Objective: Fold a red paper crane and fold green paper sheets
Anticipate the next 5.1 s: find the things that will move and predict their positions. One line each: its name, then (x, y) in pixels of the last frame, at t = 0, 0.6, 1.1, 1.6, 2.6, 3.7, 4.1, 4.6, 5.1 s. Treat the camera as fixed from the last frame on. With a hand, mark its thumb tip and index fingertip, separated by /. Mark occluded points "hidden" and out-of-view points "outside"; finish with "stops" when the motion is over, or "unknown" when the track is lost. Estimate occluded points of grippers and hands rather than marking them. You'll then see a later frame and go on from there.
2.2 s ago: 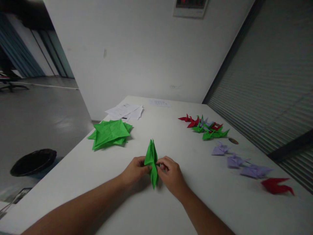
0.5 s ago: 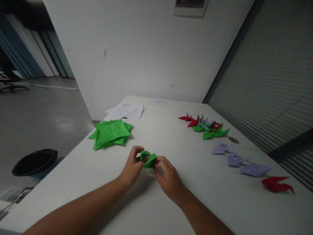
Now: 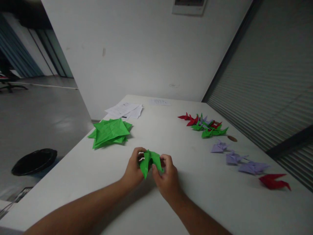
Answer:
left hand: (153, 164)/(146, 153) (154, 161)/(149, 158) (147, 160)/(153, 150) (150, 158)/(148, 158) (145, 153)/(143, 155) (154, 168)/(149, 158) (148, 163)/(146, 155) (145, 159)/(143, 151) (140, 155)/(139, 148)
right hand: (154, 166)/(157, 159) (157, 164)/(156, 163) (161, 171)/(154, 174) (164, 162)/(163, 167) (169, 156)/(166, 157) (157, 169)/(152, 165) (161, 158)/(159, 157) (163, 160)/(161, 152) (168, 160)/(163, 159)

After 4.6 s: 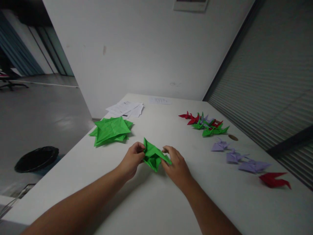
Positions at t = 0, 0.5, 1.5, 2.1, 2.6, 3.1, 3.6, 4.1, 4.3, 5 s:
green origami crane paper: (154, 156) (153, 159) (153, 157) (154, 154) (160, 166) (159, 164) (156, 162) (154, 156) (156, 156) (116, 125)
left hand: (146, 157)/(144, 149) (141, 153)/(140, 146) (141, 147)/(136, 144) (139, 145)/(133, 143) (152, 158)/(149, 168) (153, 182)/(155, 160) (153, 181)/(153, 154) (142, 151)/(141, 143) (143, 154)/(145, 146) (103, 125)/(102, 122)
right hand: (165, 157)/(162, 150) (169, 157)/(164, 157) (165, 152)/(171, 162) (165, 152)/(167, 160) (166, 159)/(168, 167) (170, 158)/(171, 157) (154, 170)/(156, 153) (159, 160)/(166, 147) (161, 158)/(167, 146) (173, 150)/(174, 146)

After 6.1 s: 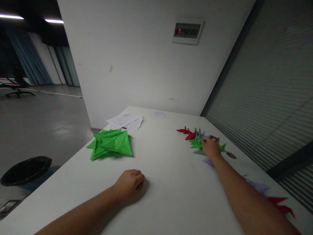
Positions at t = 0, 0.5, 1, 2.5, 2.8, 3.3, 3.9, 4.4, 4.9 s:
green origami crane paper: (202, 146) (158, 173) (156, 179) (149, 172) (148, 169) (147, 171) (145, 170) (150, 178) (153, 180)
left hand: (141, 181)/(140, 186) (156, 193)/(158, 165) (154, 185)/(156, 174) (146, 173)/(143, 159) (143, 168)/(139, 157) (146, 171)/(140, 159) (144, 168)/(144, 164) (152, 177)/(150, 174) (154, 183)/(151, 177)
right hand: (200, 141)/(200, 142) (164, 161)/(166, 159) (163, 170)/(165, 166) (150, 192)/(144, 190) (149, 187)/(143, 182) (152, 176)/(158, 175) (157, 173)/(162, 173) (153, 180)/(151, 174) (157, 176)/(156, 179)

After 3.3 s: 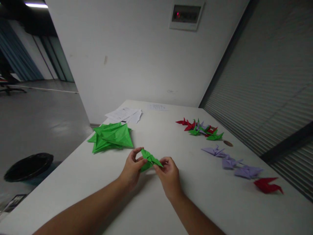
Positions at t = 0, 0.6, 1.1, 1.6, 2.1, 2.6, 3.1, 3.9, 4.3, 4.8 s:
green origami crane paper: (150, 160) (148, 159) (153, 166) (156, 168) (159, 167) (157, 169) (154, 169) (150, 166) stops
left hand: (148, 160)/(141, 150) (146, 158)/(146, 154) (154, 165)/(152, 163) (157, 170)/(154, 166) (155, 172)/(153, 162) (152, 175)/(152, 167) (154, 173)/(153, 162) (147, 158)/(143, 161) (145, 159)/(143, 161) (149, 162)/(144, 162)
right hand: (155, 165)/(160, 163) (159, 161)/(164, 161) (156, 168)/(154, 162) (159, 164)/(159, 167) (163, 158)/(166, 163) (162, 161)/(165, 168) (160, 176)/(154, 179) (156, 175)/(155, 177) (154, 174)/(152, 167) (152, 171)/(151, 172)

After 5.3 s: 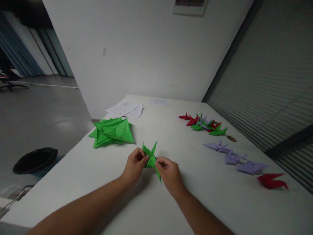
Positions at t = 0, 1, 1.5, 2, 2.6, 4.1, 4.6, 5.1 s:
green origami crane paper: (151, 159) (155, 160) (155, 164) (154, 166) (152, 162) (155, 163) stops
left hand: (150, 157)/(145, 157) (155, 170)/(157, 157) (156, 168)/(152, 160) (153, 172)/(149, 166) (151, 163)/(147, 161) (151, 166)/(153, 165) (148, 165)/(152, 164) (152, 166)/(153, 166)
right hand: (155, 162)/(154, 164) (162, 160)/(160, 166) (160, 163)/(157, 166) (159, 162)/(157, 165) (158, 164)/(157, 161) (158, 162)/(155, 164) (158, 163)/(162, 162) (159, 161)/(161, 162)

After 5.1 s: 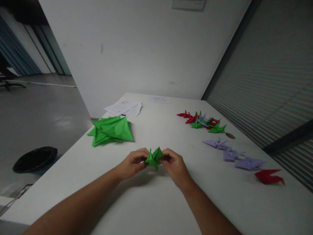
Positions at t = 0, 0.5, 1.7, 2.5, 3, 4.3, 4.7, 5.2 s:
left hand: (150, 164)/(151, 163) (149, 167)/(151, 168) (151, 157)/(144, 155) (144, 158)/(143, 147) (142, 156)/(142, 144) (151, 171)/(153, 161) (144, 164)/(145, 169) (147, 173)/(146, 167)
right hand: (158, 158)/(160, 159) (161, 156)/(161, 158) (158, 160)/(162, 157) (161, 164)/(162, 152) (162, 160)/(165, 152) (166, 159)/(163, 154) (168, 159)/(163, 159) (160, 161)/(159, 160)

